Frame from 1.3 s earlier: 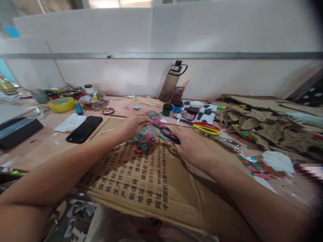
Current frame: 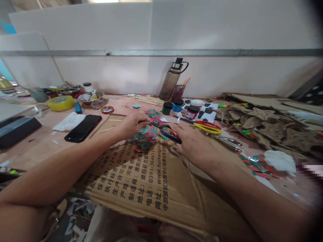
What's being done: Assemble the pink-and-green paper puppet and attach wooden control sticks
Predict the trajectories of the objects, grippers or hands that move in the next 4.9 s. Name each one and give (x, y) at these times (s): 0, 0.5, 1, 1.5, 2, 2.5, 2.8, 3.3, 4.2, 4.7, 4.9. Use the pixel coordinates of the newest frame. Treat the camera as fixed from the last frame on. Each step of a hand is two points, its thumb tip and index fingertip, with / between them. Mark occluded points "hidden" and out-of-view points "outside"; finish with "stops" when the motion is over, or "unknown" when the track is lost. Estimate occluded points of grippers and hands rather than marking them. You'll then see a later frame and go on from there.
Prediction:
blue-handled cutting pliers: (168, 132) (167, 133) (167, 132) (168, 131) (163, 138) (160, 153) (159, 154) (158, 157) (162, 159) stops
short thin wooden stick: (148, 122) (147, 122) (147, 122) (147, 120) (142, 118) (138, 118) (138, 118) (137, 118) (139, 124) stops
left hand: (148, 122)/(149, 127) (147, 122)/(152, 124) (148, 121)/(152, 122) (148, 121)/(150, 124) (142, 116)/(145, 116) (134, 116)/(136, 116) (134, 116)/(136, 116) (135, 116)/(137, 115) (135, 126)/(135, 126) stops
right hand: (172, 139)/(164, 127) (174, 142)/(164, 129) (169, 139)/(165, 128) (169, 139)/(165, 121) (163, 145)/(159, 133) (160, 159)/(154, 148) (161, 164)/(153, 146) (160, 171)/(153, 144) (168, 141)/(161, 133) (186, 127)/(182, 128) (188, 130)/(184, 131)

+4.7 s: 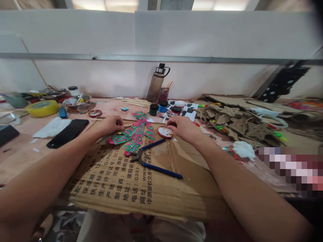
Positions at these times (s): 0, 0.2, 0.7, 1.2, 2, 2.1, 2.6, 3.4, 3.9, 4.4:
short thin wooden stick: (127, 126) (127, 125) (125, 123) (125, 119) (128, 120) (128, 120) (129, 121) (137, 118) (145, 127) (146, 128)
thin pale thread: hidden hidden hidden hidden hidden hidden hidden (156, 124) (152, 128) (151, 129)
left hand: (123, 128)/(122, 127) (123, 129)/(122, 127) (124, 123)/(120, 124) (122, 119)/(122, 120) (125, 120)/(125, 122) (125, 120)/(125, 122) (125, 120)/(125, 122) (137, 118)/(137, 120) (149, 130)/(152, 130) (148, 131)/(148, 133)
right hand: (170, 126)/(166, 128) (171, 129)/(168, 130) (168, 134)/(167, 136) (168, 133)/(165, 134) (167, 134)/(164, 135) (166, 134)/(163, 135) (165, 130)/(165, 134) (155, 126)/(162, 130) (149, 133)/(154, 137) (147, 132)/(150, 138)

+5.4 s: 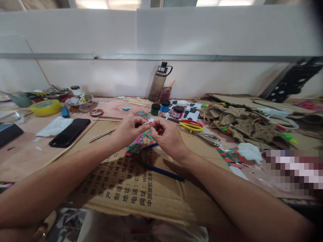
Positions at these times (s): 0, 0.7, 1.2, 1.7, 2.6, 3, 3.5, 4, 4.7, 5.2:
short thin wooden stick: (146, 124) (146, 122) (146, 122) (147, 122) (147, 122) (149, 126) (149, 128) stops
left hand: (151, 126)/(147, 130) (149, 124)/(145, 130) (151, 124)/(146, 130) (152, 124)/(148, 131) (149, 124)/(150, 129) (148, 129)/(152, 129) stops

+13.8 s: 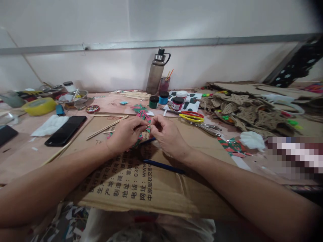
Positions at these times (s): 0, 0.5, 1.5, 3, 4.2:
short thin wooden stick: (147, 126) (146, 126) (147, 126) (147, 127) (138, 118)
left hand: (146, 127)/(147, 129) (144, 126)/(147, 128) (146, 127)/(147, 129) (146, 128)/(147, 130) (140, 119)/(144, 119)
right hand: (151, 127)/(152, 128) (150, 126)/(152, 128) (149, 127)/(151, 128) (149, 127)/(151, 129) (144, 135)/(147, 133)

